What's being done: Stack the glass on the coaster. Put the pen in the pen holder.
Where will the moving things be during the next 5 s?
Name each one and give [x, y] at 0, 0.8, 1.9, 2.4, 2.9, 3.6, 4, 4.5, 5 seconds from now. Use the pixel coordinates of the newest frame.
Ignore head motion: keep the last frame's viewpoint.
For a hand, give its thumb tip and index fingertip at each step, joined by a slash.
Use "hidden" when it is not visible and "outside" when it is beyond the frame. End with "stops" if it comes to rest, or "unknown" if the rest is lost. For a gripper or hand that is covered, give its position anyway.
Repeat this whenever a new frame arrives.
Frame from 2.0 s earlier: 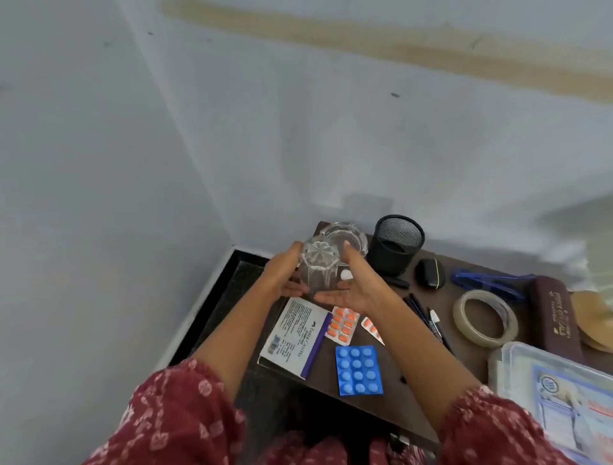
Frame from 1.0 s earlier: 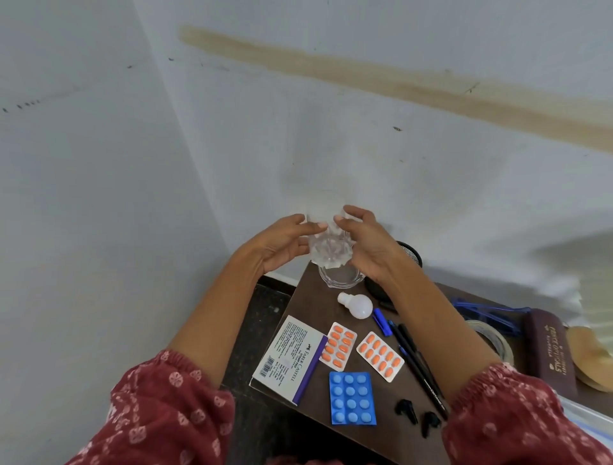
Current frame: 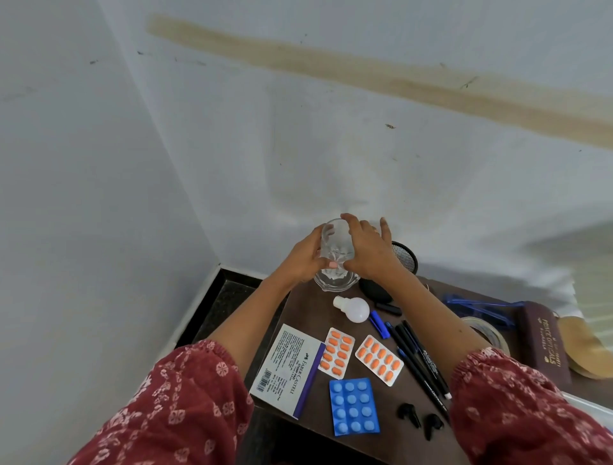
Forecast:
black pen with blue tip: [418, 374] [418, 374] [418, 374] [436, 359] [439, 370] [386, 346] [391, 340] [395, 334] [398, 334]
blue marker cap: [379, 324] [379, 324] [379, 324] [379, 324] [379, 324] [379, 321] [386, 321] [403, 316] [396, 315]
left hand: [340, 261]/[332, 225] [342, 264]/[331, 228] [411, 364]/[416, 357] [413, 368]/[419, 360] [410, 353]/[410, 358] [367, 335]/[370, 340] [369, 335]/[373, 336] [370, 330]/[378, 334] [373, 333]/[382, 341]
right hand: [343, 258]/[343, 211] [343, 262]/[348, 211] [424, 369]/[420, 362] [426, 369]/[420, 356] [414, 363]/[421, 365] [381, 324]/[384, 310] [390, 322]/[391, 310] [407, 317]/[399, 301] [399, 312]/[390, 298]

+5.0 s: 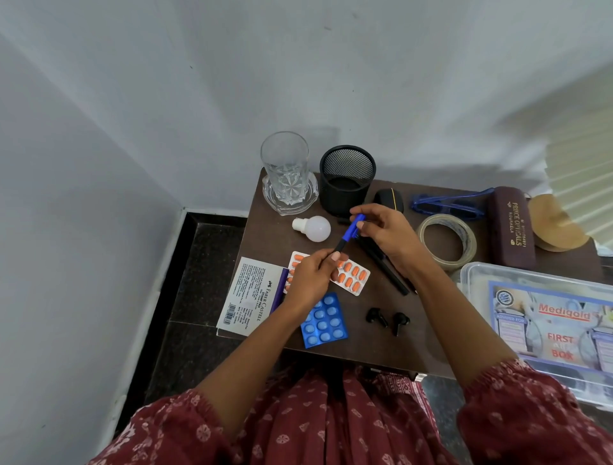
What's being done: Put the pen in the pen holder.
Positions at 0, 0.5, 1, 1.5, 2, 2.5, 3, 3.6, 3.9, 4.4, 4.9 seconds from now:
black pen with blue tip: [339, 247] [344, 246] [338, 247] [327, 250] [327, 248] [333, 246] [341, 246] [343, 248] [345, 248] [351, 235] [372, 141]
blue marker cap: [353, 227] [357, 225] [364, 218] [339, 238] [343, 243] stops
black pen cap: [344, 221] [344, 221] [344, 221] [346, 221] [348, 221] [355, 223] [363, 221] [351, 234] [350, 237] [355, 225] [383, 114]
left hand: [335, 249]/[346, 256] [340, 249]/[353, 257] [333, 250]/[345, 255] [325, 249]/[330, 251] [326, 249]/[332, 252] [330, 247]/[338, 250] [338, 248]/[347, 254] [342, 248]/[352, 252] [346, 249]/[356, 259] [352, 237]/[362, 254] [376, 139]/[374, 127]
right hand: [361, 223]/[351, 211] [361, 222]/[352, 208] [368, 213]/[368, 197] [338, 240]/[334, 219] [358, 217]/[359, 208] [362, 216]/[364, 216] [375, 201]/[366, 199] [358, 215]/[347, 216] [354, 219]/[344, 219] [360, 213]/[355, 202] [391, 116]/[392, 93]

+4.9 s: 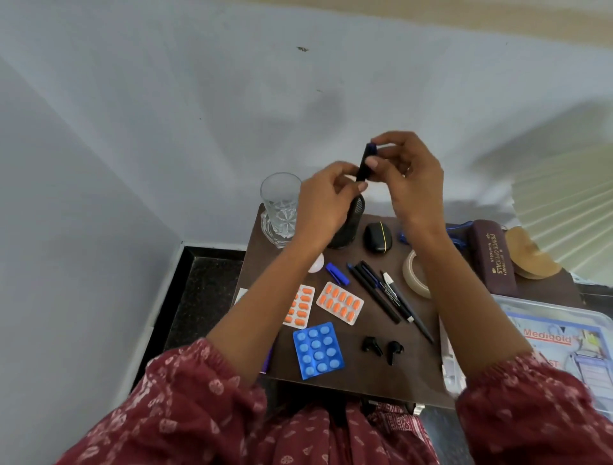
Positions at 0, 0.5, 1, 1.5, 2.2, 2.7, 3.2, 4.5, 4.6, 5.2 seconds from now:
black pen with blue tip: [359, 182] [355, 185] [353, 187] [346, 186] [331, 204] stops
black pen with blue tip: [374, 293] [374, 293] [374, 293] [374, 293] [363, 281] [361, 274] [345, 266] [352, 273] [352, 273] [358, 254]
black pen cap: [368, 159] [360, 171] [357, 177] [346, 173] [320, 185] stops
black pen cap: [365, 275] [365, 275] [365, 275] [365, 275] [365, 275] [365, 275] [363, 271] [363, 257] [362, 257] [366, 236]
left hand: [363, 180]/[361, 169] [357, 180]/[357, 178] [354, 183]/[352, 187] [346, 184]/[342, 182] [361, 285]/[363, 276] [368, 280]/[357, 272] [344, 274]/[341, 267] [346, 273]/[352, 271] [346, 274]/[351, 272] [353, 257]/[359, 257]
right hand: [374, 162]/[374, 143] [366, 176]/[361, 162] [367, 185]/[358, 169] [382, 197]/[376, 186] [379, 295]/[375, 288] [373, 292]/[371, 288] [368, 273]/[366, 261] [363, 253]/[361, 242] [364, 254]/[361, 243] [368, 234]/[364, 220]

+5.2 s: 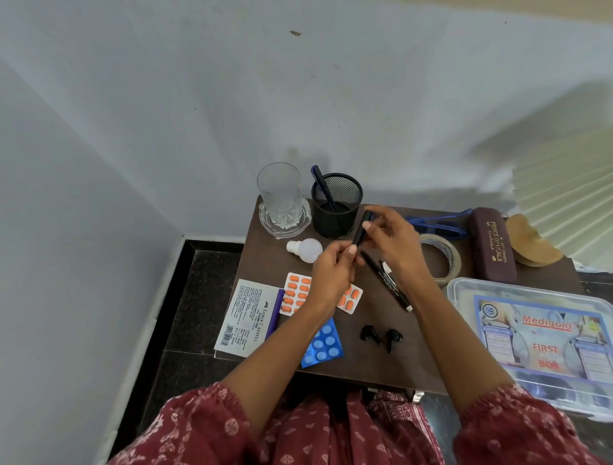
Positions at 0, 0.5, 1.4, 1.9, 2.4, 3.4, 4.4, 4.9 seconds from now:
black pen with blue tip: [355, 244] [357, 168] [344, 180] [337, 184] [331, 188] stops
black marker with white lettering: [388, 282] [388, 282] [388, 282] [388, 282] [388, 282] [379, 259] [332, 263] [330, 275]
blue marker cap: [336, 261] [336, 261] [336, 261] [336, 261] [336, 261] [336, 261] [336, 261] [349, 250]
black pen cap: [364, 225] [369, 129] [341, 165] [322, 165] [324, 171] stops
left hand: [351, 246]/[357, 246] [358, 153]/[357, 149] [332, 173]/[336, 168] [332, 174]/[330, 167] [365, 236]/[370, 231] [353, 261]/[359, 253] [319, 254]/[330, 264] [318, 265]/[328, 274]
right hand: [365, 223]/[361, 208] [376, 140]/[370, 102] [354, 177]/[338, 154] [360, 178]/[348, 159] [381, 239]/[370, 231] [368, 259]/[366, 248] [349, 250]/[348, 240] [352, 253]/[349, 231]

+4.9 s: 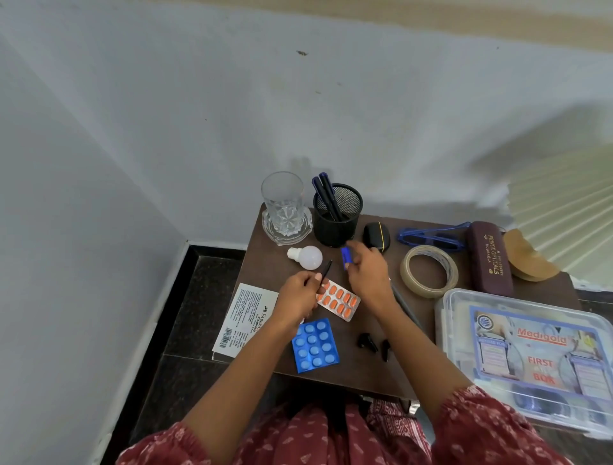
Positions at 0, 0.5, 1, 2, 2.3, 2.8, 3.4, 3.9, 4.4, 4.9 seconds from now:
black marker with white lettering: [324, 274] [336, 276] [341, 274] [336, 278] [338, 271] [348, 238] [341, 191] [338, 197] hidden hidden
blue marker cap: [347, 256] [354, 251] [352, 250] [337, 260] [341, 252] [348, 201] [343, 160] [337, 179] [335, 186] [330, 185]
left hand: [317, 271]/[326, 280] [329, 274]/[340, 282] [335, 272]/[345, 279] [333, 267]/[339, 274] [337, 261]/[342, 268] [346, 214]/[347, 210] [339, 170]/[338, 161] [333, 187]/[334, 182] [333, 192]/[330, 171] [347, 202]/[339, 174]
right hand: [351, 262]/[348, 240] [350, 255]/[358, 239] [350, 255]/[352, 236] [345, 258]/[339, 247] [347, 257]/[345, 235] [358, 216]/[353, 196] [348, 180]/[349, 158] [344, 194]/[343, 178] [349, 196]/[344, 179] [402, 222]/[387, 210]

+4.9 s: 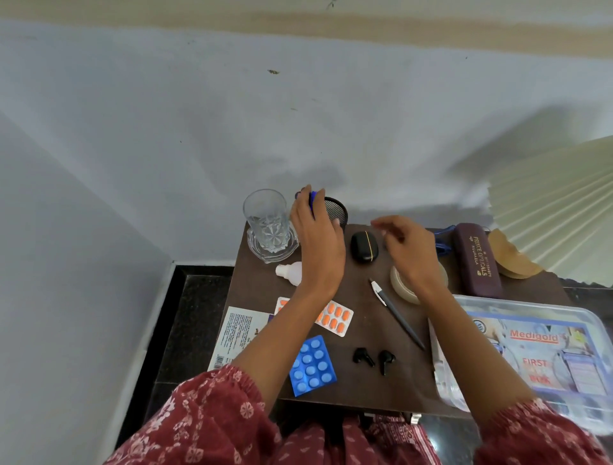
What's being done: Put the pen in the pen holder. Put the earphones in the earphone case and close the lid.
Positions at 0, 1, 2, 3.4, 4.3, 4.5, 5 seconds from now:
grey and white pen: [397, 314] [390, 298] [355, 190] [326, 205] [340, 205] [340, 214] [340, 214]
left hand: [331, 217]/[321, 189] [375, 288]/[371, 276] [345, 183]/[350, 144] [321, 206]/[323, 185] [328, 226]/[337, 206] [341, 235]/[349, 214] [357, 262]/[352, 243]
right hand: [388, 233]/[372, 222] [388, 303]/[383, 292] [360, 191]/[358, 164] [337, 213]/[331, 199] [366, 224]/[357, 211] [374, 230]/[366, 219] [370, 257]/[366, 240]

